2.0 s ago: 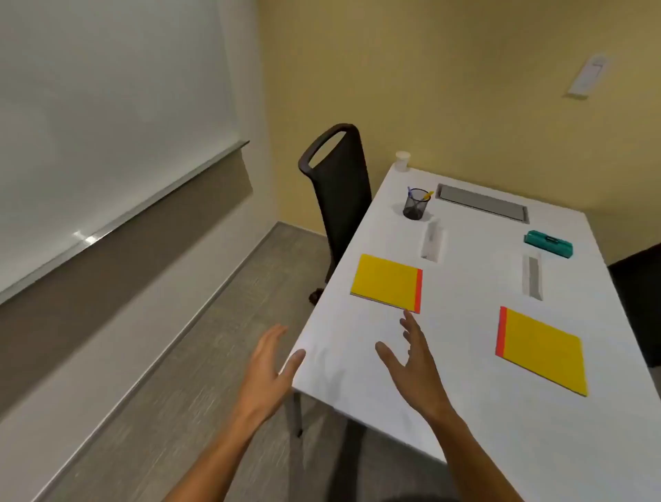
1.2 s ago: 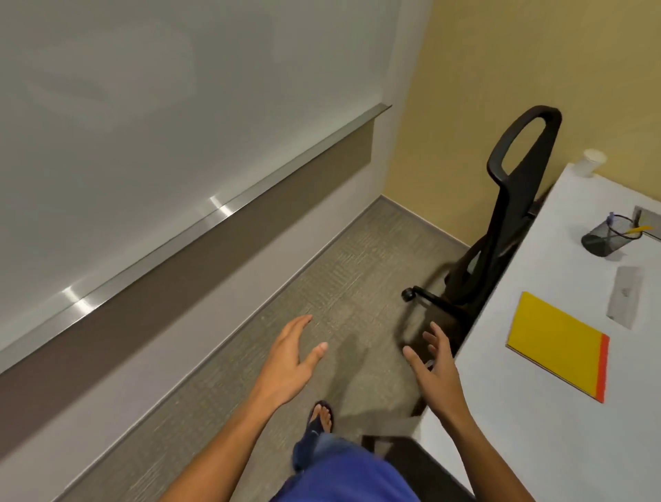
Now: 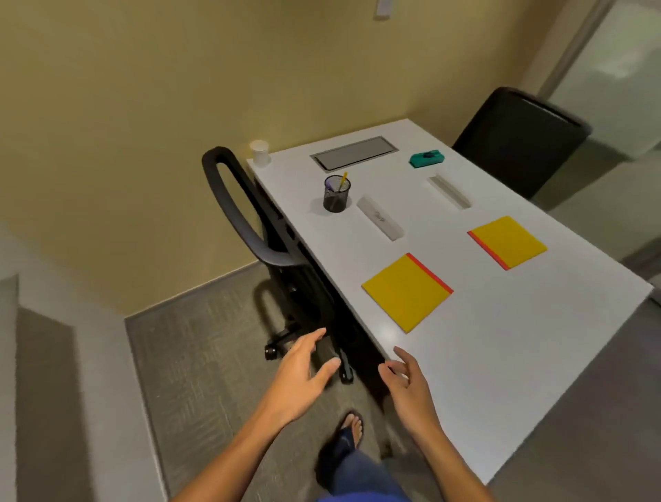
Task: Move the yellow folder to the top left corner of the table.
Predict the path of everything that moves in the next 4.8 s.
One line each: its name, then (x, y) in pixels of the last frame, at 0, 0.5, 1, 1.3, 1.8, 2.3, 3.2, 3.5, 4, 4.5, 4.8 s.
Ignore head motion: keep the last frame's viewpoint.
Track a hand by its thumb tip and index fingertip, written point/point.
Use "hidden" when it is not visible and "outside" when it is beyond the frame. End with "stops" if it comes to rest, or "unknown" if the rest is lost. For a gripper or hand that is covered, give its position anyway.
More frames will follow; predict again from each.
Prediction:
yellow folder with red edge: (408, 292) (408, 292) (408, 292) (411, 291) (411, 285) (397, 226) (237, 156) (224, 126) (231, 95) (199, 99) (201, 95)
left hand: (337, 357)/(324, 325) (402, 280)/(387, 266) (394, 281)/(376, 267) (395, 293)/(372, 273) (388, 279)/(386, 280) (384, 203)/(383, 201) (215, 147)/(226, 146) (188, 107)/(200, 100) (188, 90)/(193, 82) (167, 101)/(172, 91) (172, 102)/(178, 88)
right hand: (380, 366)/(391, 347) (406, 303)/(416, 297) (423, 302)/(441, 312) (420, 300)/(439, 315) (423, 308)/(422, 310) (414, 227)/(459, 204) (289, 170)/(271, 150) (261, 119)/(255, 89) (241, 129)/(284, 121) (212, 134)/(231, 114) (211, 130)/(230, 112)

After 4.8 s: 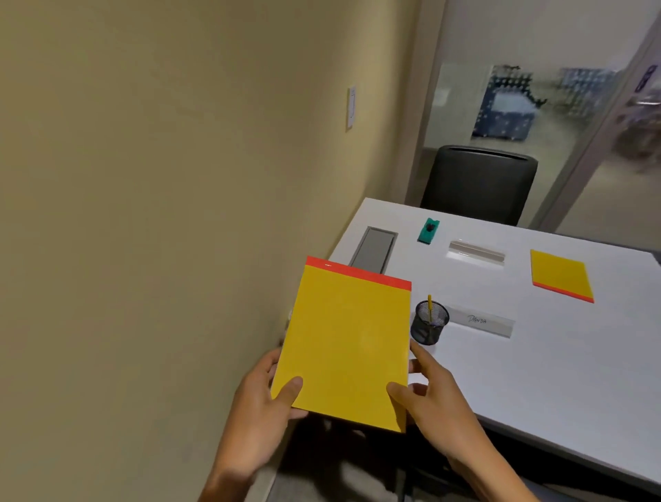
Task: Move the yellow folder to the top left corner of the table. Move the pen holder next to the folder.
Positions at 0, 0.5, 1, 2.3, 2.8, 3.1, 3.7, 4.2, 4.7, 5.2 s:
yellow folder with red edge: (348, 342) (388, 294) (384, 270) (353, 260) (352, 257) stops
left hand: (295, 378)/(300, 351) (335, 304)/(335, 274) (341, 274)/(348, 259) (337, 269)/(337, 255) (340, 268)/(342, 257) (355, 266)/(352, 255) (397, 294)/(397, 278) (387, 338)/(381, 315) (385, 342)/(374, 319) (384, 343)/(374, 319)
right hand: (390, 384)/(394, 338) (413, 322)/(425, 284) (402, 287)/(404, 270) (364, 267)/(369, 265) (368, 261)/(373, 255) (376, 260)/(388, 250) (436, 275)/(455, 267) (436, 313)/(461, 306) (408, 315)/(443, 304) (406, 310)/(437, 295)

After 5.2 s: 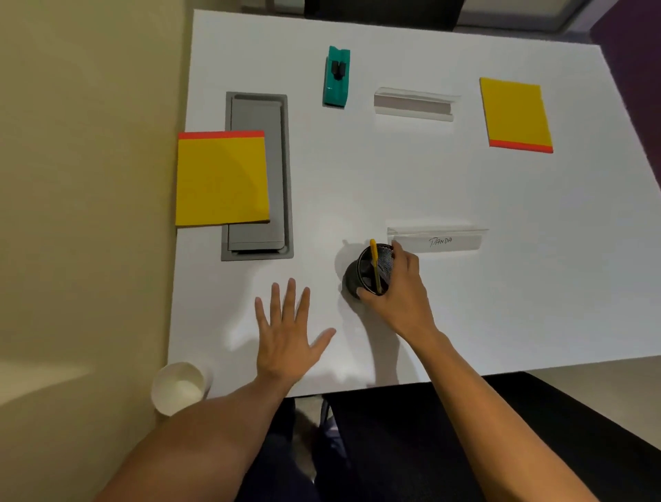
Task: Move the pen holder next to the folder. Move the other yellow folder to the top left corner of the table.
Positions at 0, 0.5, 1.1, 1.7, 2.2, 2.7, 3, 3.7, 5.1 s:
black mesh pen holder: (373, 272) (304, 226) (201, 247) (185, 250) (187, 251) (187, 251) (187, 251) (187, 251) hidden
left hand: (330, 330)/(302, 290) (330, 332)/(304, 290) (331, 330)/(305, 291) (332, 332)/(306, 294) (329, 329)/(303, 291) (327, 332)/(299, 297) (330, 330)/(301, 294) (539, 452)/(502, 381) outside
right hand: (355, 288)/(393, 240) (306, 254)/(300, 192) (214, 268)/(185, 211) (191, 279)/(185, 204) (262, 291)/(268, 225) (367, 316)/(404, 252) (448, 365)/(496, 303) outside outside

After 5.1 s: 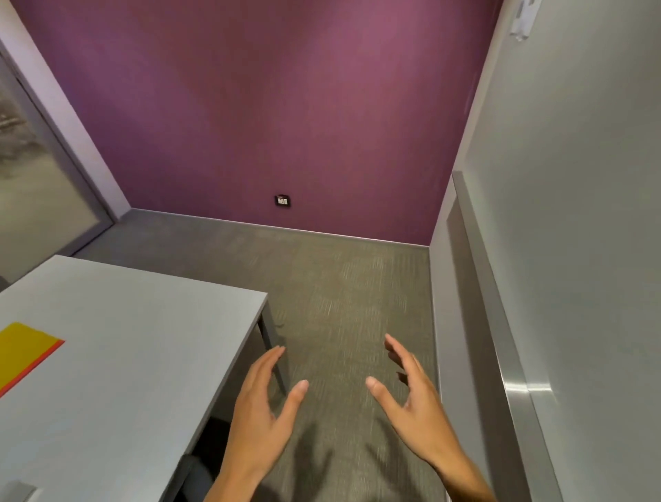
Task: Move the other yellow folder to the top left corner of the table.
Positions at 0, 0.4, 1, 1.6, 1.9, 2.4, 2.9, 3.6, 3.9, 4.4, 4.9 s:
left hand: (304, 380)/(284, 343) (311, 304)/(292, 284) (297, 195)/(277, 190) (308, 158)/(284, 156) (288, 155)/(264, 156) (227, 145)/(204, 153) (182, 140)/(158, 145) (115, 139)/(91, 154) (57, 147)/(29, 162) outside outside
right hand: (371, 379)/(386, 333) (360, 305)/(370, 274) (332, 197)/(342, 182) (332, 146)/(340, 128) (306, 146)/(309, 131) (246, 138)/(245, 128) (198, 131)/(194, 123) (122, 136)/(108, 130) (66, 141)/(50, 134) outside outside

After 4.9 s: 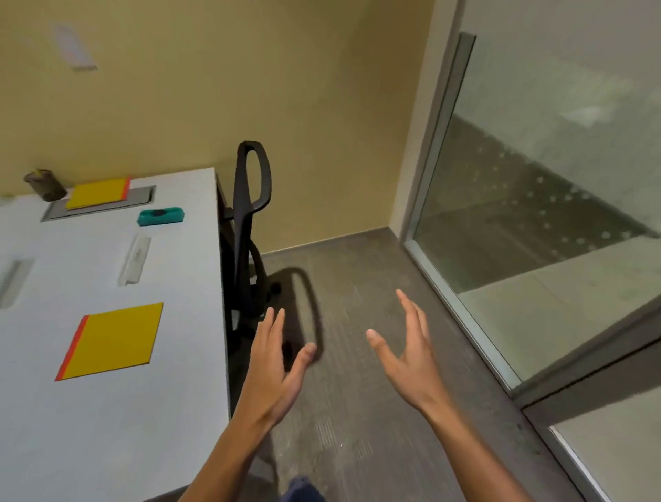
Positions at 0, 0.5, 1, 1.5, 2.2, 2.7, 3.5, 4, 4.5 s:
yellow folder with red edge: (114, 341) (114, 341) (114, 341) (114, 341) (114, 341) (114, 341) (118, 333) (139, 326) (134, 301)
left hand: (309, 345)/(278, 306) (246, 259)/(215, 246) (212, 229)/(176, 228) (193, 231)/(148, 244) (103, 291)/(72, 324) (105, 331)/(78, 359) (94, 336)/(90, 365) (102, 339)/(109, 339) (90, 313)/(86, 312)
right hand: (371, 332)/(399, 290) (273, 253)/(283, 217) (228, 219)/(224, 188) (203, 213)/(188, 188) (117, 254)/(107, 241) (111, 300)/(108, 290) (123, 310)/(133, 305) (153, 308)/(157, 307) (156, 281)/(154, 273)

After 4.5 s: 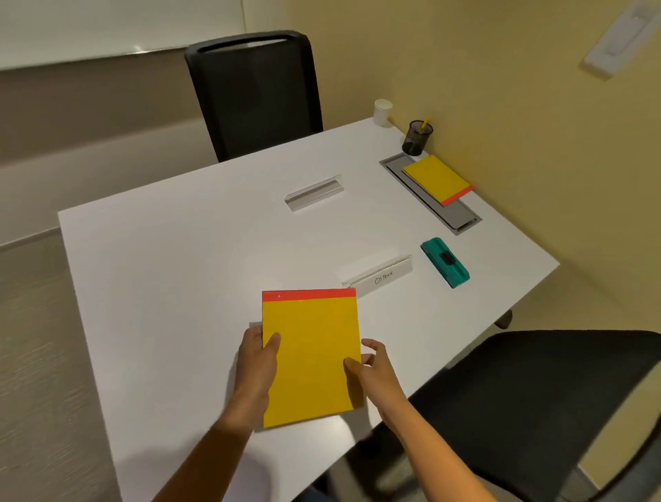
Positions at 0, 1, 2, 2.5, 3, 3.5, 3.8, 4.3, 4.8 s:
yellow folder with red edge: (312, 355) outside outside outside outside outside (638, 251) (606, 211) (524, 191)
left hand: (275, 332)/(275, 327) outside outside outside outside outside (646, 214)/(645, 209) (609, 193)/(591, 173) (517, 208)/(521, 200)
right hand: (348, 359)/(359, 343) outside outside outside outside outside outside (634, 196)/(623, 193) (559, 185)/(551, 185)

